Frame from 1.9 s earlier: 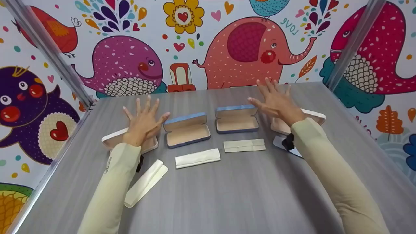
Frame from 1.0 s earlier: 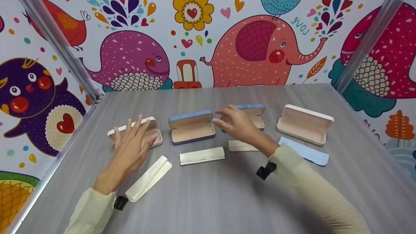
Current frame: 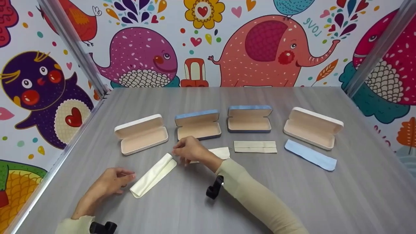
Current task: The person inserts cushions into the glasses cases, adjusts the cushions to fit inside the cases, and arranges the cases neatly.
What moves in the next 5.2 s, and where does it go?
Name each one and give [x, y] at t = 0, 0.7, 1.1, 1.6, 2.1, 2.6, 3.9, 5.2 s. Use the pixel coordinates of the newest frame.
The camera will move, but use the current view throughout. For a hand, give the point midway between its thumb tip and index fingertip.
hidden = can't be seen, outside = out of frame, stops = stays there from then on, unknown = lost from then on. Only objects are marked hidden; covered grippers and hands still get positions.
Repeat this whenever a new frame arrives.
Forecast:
pale yellow folded cloth: [153, 175] [153, 178] [153, 178] [148, 167] [144, 148] [143, 142] stops
left hand: [134, 177] [136, 187] [135, 189] [133, 175] [125, 154] [124, 147] [123, 148] [108, 136]
right hand: [172, 155] [169, 162] [170, 166] [168, 157] [163, 143] [162, 135] [163, 136] [157, 114]

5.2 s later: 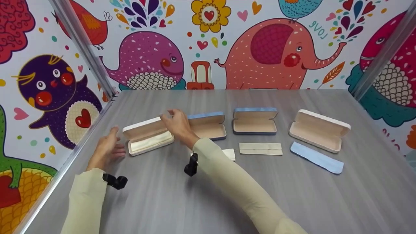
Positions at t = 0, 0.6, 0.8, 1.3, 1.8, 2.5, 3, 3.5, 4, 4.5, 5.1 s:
left hand: [117, 136] [121, 135] [122, 136] [124, 136] [122, 136] [123, 137] [123, 139] [125, 140] [128, 142] [129, 145] [130, 149]
right hand: [163, 115] [163, 122] [163, 121] [164, 119] [165, 126] [166, 123] [166, 124] [167, 127] [168, 129] [169, 131] [170, 137]

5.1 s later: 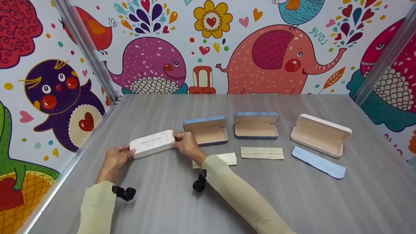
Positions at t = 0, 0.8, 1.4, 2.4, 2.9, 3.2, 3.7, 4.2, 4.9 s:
cream folded cloth: [226, 159] [226, 159] [226, 159] [214, 160] [214, 161] [214, 161] [213, 160] [212, 158] [212, 153]
left hand: [132, 152] [130, 148] [165, 154] [196, 160] [195, 162] [195, 165] [194, 162] [194, 160] [192, 157]
right hand: [172, 140] [171, 144] [189, 149] [226, 156] [228, 158] [228, 159] [229, 161] [228, 156] [227, 150]

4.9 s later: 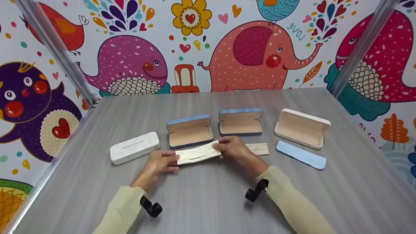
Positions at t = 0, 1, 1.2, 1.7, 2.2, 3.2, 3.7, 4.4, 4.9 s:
cream folded cloth: [198, 153] [194, 142] [193, 139] stops
left hand: [177, 159] [173, 146] [173, 144] [172, 140] [172, 139] [171, 141] [171, 141] [164, 134] [163, 127]
right hand: [213, 149] [209, 139] [209, 136] [207, 132] [207, 131] [209, 133] [210, 133] [211, 122] [208, 116]

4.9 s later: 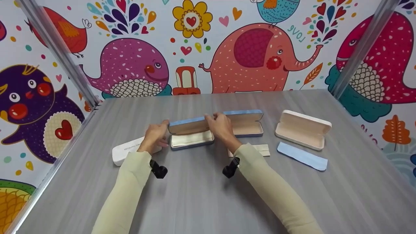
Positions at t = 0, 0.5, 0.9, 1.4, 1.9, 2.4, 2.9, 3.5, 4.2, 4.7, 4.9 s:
left hand: [164, 128] [168, 128] [169, 129] [170, 131] [171, 133] [172, 135] [174, 141] stops
right hand: [209, 117] [206, 120] [206, 123] [206, 125] [210, 128] [210, 132] [209, 130] [210, 133] [210, 135] [211, 137] [214, 138]

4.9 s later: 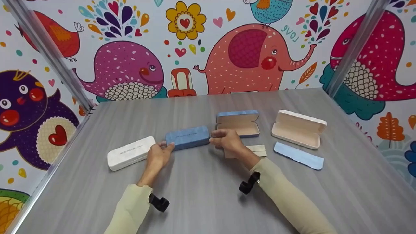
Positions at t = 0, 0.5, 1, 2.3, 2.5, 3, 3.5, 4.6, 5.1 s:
beige folded cloth: [255, 151] [255, 151] [255, 151] [249, 150] [249, 150] [250, 150] [249, 146] [248, 141] [247, 140]
left hand: [169, 147] [190, 151] [218, 156] [227, 151] [227, 153] [227, 154] [227, 148] [225, 144] [224, 142]
right hand: [210, 140] [222, 141] [245, 141] [261, 145] [261, 147] [260, 149] [259, 150] [256, 141] [256, 140]

